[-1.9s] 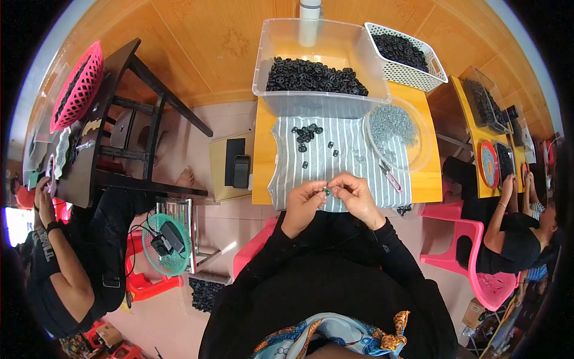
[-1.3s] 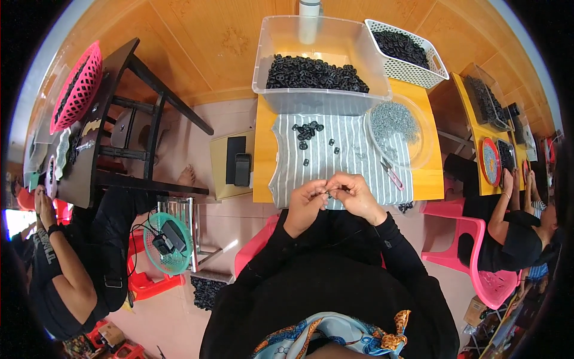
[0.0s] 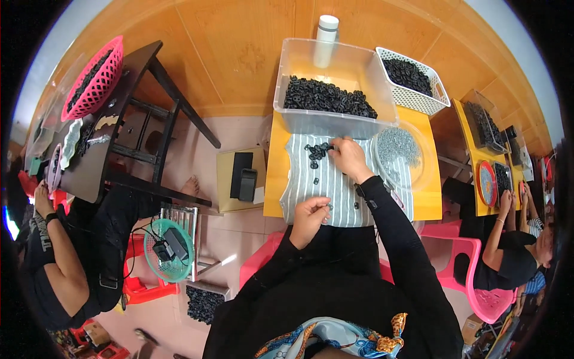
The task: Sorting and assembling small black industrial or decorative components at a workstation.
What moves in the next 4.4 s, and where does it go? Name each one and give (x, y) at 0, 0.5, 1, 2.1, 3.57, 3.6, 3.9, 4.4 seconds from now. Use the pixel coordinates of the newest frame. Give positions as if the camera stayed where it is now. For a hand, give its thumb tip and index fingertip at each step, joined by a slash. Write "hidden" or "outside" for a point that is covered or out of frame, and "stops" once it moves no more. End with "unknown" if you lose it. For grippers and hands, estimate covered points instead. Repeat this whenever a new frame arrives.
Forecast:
small black plastic base piece: (328, 206) (329, 206) (326, 207) (328, 208) (336, 210) stops
black oval plastic cap: (331, 147) (361, 185) (369, 199) (365, 203) (340, 207) stops
right hand: (335, 152)/(335, 145) (366, 189)/(366, 186) (378, 201)/(377, 199) (371, 201)/(366, 196) (345, 206)/(341, 204) (344, 207)/(340, 204) (342, 209)/(338, 206) (342, 216)/(340, 203)

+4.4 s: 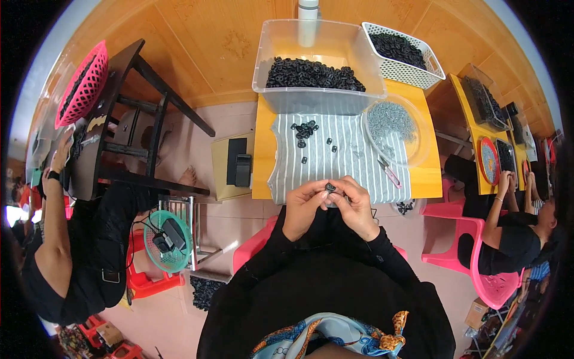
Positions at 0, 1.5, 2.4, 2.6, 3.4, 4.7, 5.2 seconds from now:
handful of black plastic pieces: hidden hidden hidden (337, 85) (344, 60) (327, 148) (327, 148)
left hand: (325, 193)/(329, 181) (322, 189)/(324, 177) (313, 185)/(317, 177) (311, 178)/(314, 171) (311, 182)/(313, 176) (319, 175)/(322, 171) (318, 177)/(320, 173)
right hand: (332, 195)/(329, 182) (402, 75)/(400, 68) (341, 107)/(339, 89) (348, 105)/(339, 84) (340, 58)/(338, 56) (340, 136)/(334, 126) (353, 139)/(347, 138)

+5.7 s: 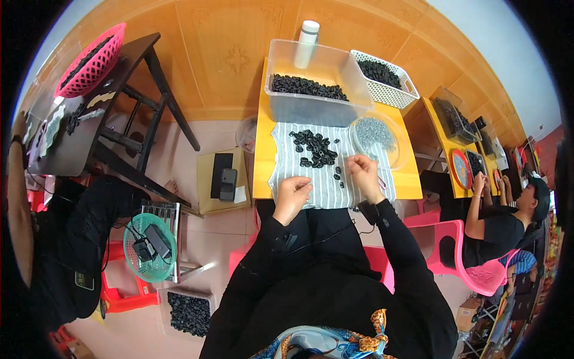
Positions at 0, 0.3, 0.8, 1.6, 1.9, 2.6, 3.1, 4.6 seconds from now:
black oval plastic cap: hidden (336, 177) (336, 177) (336, 177) (335, 178) (334, 178) (322, 179) (313, 175)
left hand: (311, 185)/(311, 181) (309, 191)/(310, 185) (308, 191)/(309, 184) (304, 193)/(305, 187) (303, 195)/(304, 190) (332, 184)/(332, 177) (322, 183)/(322, 177) (335, 191)/(335, 188)
right hand: (349, 163)/(346, 162) (347, 176)/(346, 173) (347, 176)/(346, 175) (345, 180)/(344, 177) (336, 186)/(338, 179) (336, 182)/(334, 182) (340, 167)/(341, 166) (352, 189)/(349, 186)

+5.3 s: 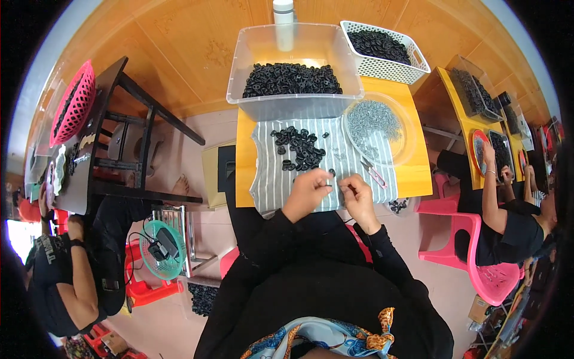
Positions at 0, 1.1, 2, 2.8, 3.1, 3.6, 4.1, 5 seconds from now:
small black plastic base piece: (324, 183) (321, 189) (321, 193) (294, 198) (291, 197) (308, 197) stops
black oval plastic cap: (297, 180) (297, 180) (297, 180) (297, 180) (298, 182) (312, 188) (311, 192) (309, 194)
left hand: (326, 188)/(331, 179) (318, 192)/(321, 185) (317, 194)/(320, 187) (294, 199)/(296, 193) (288, 197)/(291, 191) (307, 202)/(310, 188) stops
right hand: (345, 188)/(343, 186) (329, 187)/(330, 179) (327, 192)/(326, 188) (314, 186)/(310, 181) (306, 183)/(303, 179) (318, 188)/(314, 185) (317, 191)/(312, 189) (314, 200)/(309, 191)

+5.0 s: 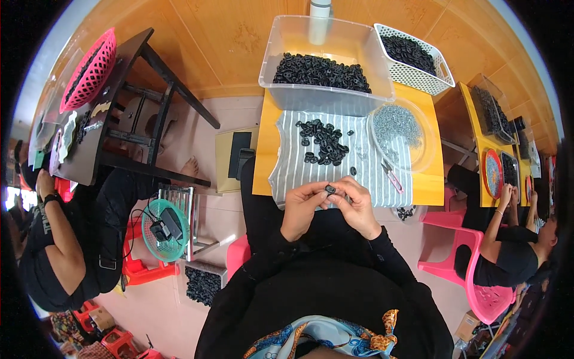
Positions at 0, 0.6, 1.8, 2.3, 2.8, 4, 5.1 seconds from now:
right hand: (333, 196)/(331, 186) (338, 198)/(334, 188) (345, 154)/(344, 148) (348, 172)/(341, 166) (338, 182)/(339, 177) (361, 161)/(362, 162) (359, 164)/(361, 161)

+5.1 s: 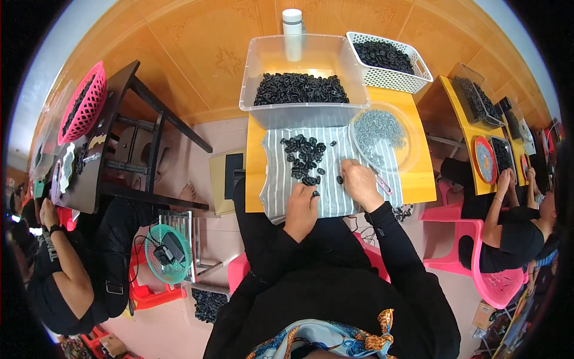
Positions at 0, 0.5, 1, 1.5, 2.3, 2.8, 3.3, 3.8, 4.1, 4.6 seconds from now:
small black plastic base piece: (334, 144) (334, 144) (334, 144) (334, 144) (334, 144) (328, 167) (321, 192) (326, 200) stops
left hand: (316, 198)/(315, 189) (315, 199)/(314, 191) (314, 199)/(314, 190) (315, 199)/(314, 192) (329, 148)/(327, 145) (328, 147)/(327, 144) (321, 200)/(326, 191) (324, 205)/(325, 200) stops
right hand: (346, 172)/(347, 169) (351, 178)/(351, 170) (349, 186)/(347, 186) (338, 194)/(335, 193) (350, 191)/(348, 191) (347, 193)/(346, 191) (346, 193)/(342, 191) (334, 201)/(331, 200) stops

